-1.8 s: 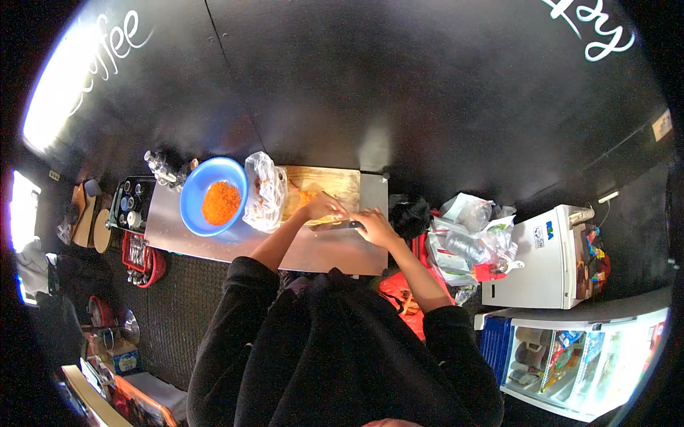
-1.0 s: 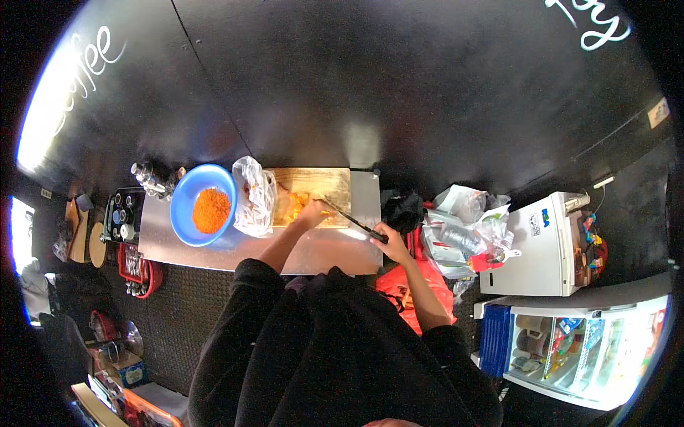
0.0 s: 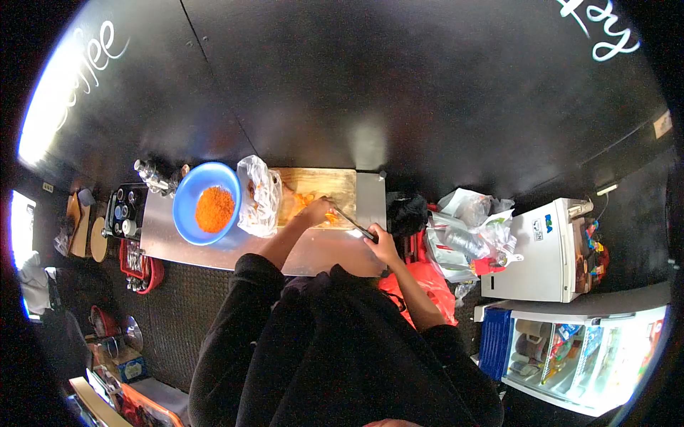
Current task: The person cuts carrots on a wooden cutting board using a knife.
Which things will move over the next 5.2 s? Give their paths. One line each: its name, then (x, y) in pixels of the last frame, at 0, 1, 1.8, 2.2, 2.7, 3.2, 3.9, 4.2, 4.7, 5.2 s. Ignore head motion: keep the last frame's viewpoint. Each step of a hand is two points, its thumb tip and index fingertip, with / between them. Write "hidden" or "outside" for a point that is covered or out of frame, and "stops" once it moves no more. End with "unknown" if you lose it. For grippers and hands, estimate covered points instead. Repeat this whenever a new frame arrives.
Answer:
black-handled kitchen knife: (353, 222) (346, 222) (346, 245) (352, 241) (357, 241) (357, 232) (341, 220) (338, 220) (336, 217) (334, 215)
bunch of carrot strips: (331, 217) (317, 213) (331, 218) (331, 215) (333, 211) (331, 216) stops
left hand: (329, 219)/(333, 214) (325, 210)/(322, 205) (333, 212)/(334, 212) (332, 220)/(336, 217) (339, 216)/(339, 215) (331, 215)/(330, 212) (331, 220)/(332, 215) (331, 216)/(329, 214) (329, 217)/(327, 215) (327, 221)/(328, 220)
right hand: (365, 239)/(370, 231) (362, 234)/(365, 227) (360, 252)/(362, 244) (365, 252)/(369, 245) (368, 253)/(372, 245) (358, 238)/(363, 235) (343, 231)/(350, 225) (338, 230)/(345, 225) (337, 226)/(344, 219) (336, 226)/(343, 219)

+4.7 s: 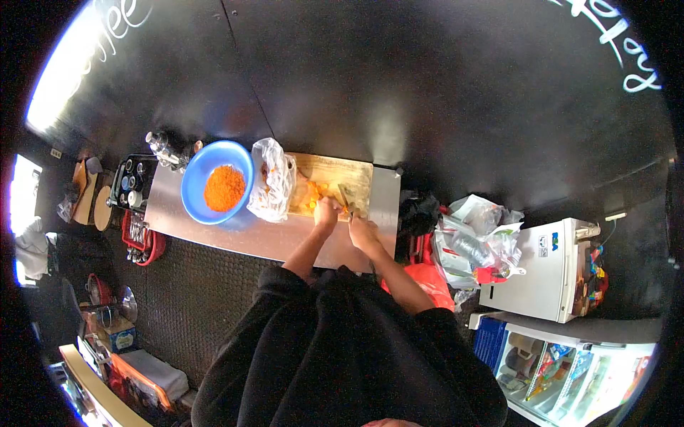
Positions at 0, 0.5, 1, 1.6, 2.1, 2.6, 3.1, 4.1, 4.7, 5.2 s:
black-handled kitchen knife: (348, 209) (347, 207) (344, 210) (343, 210) (341, 209) (340, 209) (346, 206) (360, 217) (345, 211) (354, 216)
left hand: (341, 209)/(340, 207) (339, 212)/(340, 212) (338, 209)/(339, 212) (339, 212)/(338, 213) (335, 211)/(335, 214) (337, 213)/(337, 214) (337, 209)/(338, 211) (347, 198)/(341, 201) (352, 214)/(332, 175) (357, 209)/(339, 176)
right hand: (349, 219)/(356, 212) (348, 218)/(356, 212) (347, 221)/(354, 216) (346, 221)/(352, 215) (344, 219)/(350, 213) (342, 221)/(350, 213) (347, 215)/(355, 210) (361, 218)/(358, 225) (354, 223)/(360, 215) (364, 227)/(369, 219)

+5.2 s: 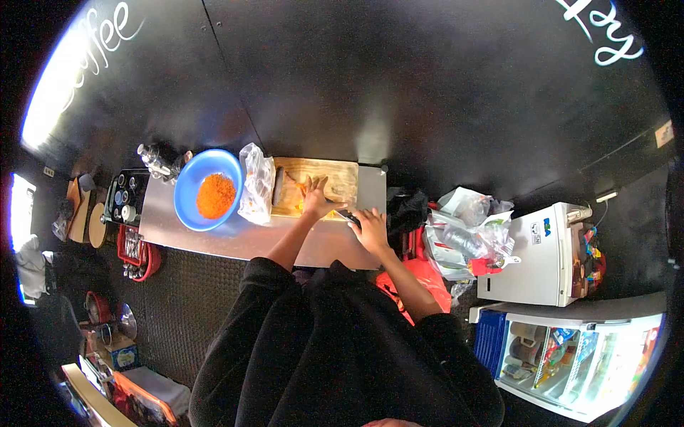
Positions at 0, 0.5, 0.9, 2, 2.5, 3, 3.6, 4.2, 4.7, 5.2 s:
carrot slices: hidden (301, 206) (301, 206) (297, 203) (302, 209) (323, 211) stops
left hand: (344, 206)/(325, 175) (336, 200)/(332, 196) (341, 208)/(338, 200) (306, 204)/(301, 204) (308, 212)/(305, 207) (329, 215)/(329, 209) (328, 214)/(326, 212) stops
right hand: (352, 223)/(357, 214) (352, 226)/(356, 219) (350, 227)/(354, 218) (348, 227)/(353, 224) (353, 221)/(357, 220) (343, 227)/(351, 224) (334, 220)/(342, 219) stops

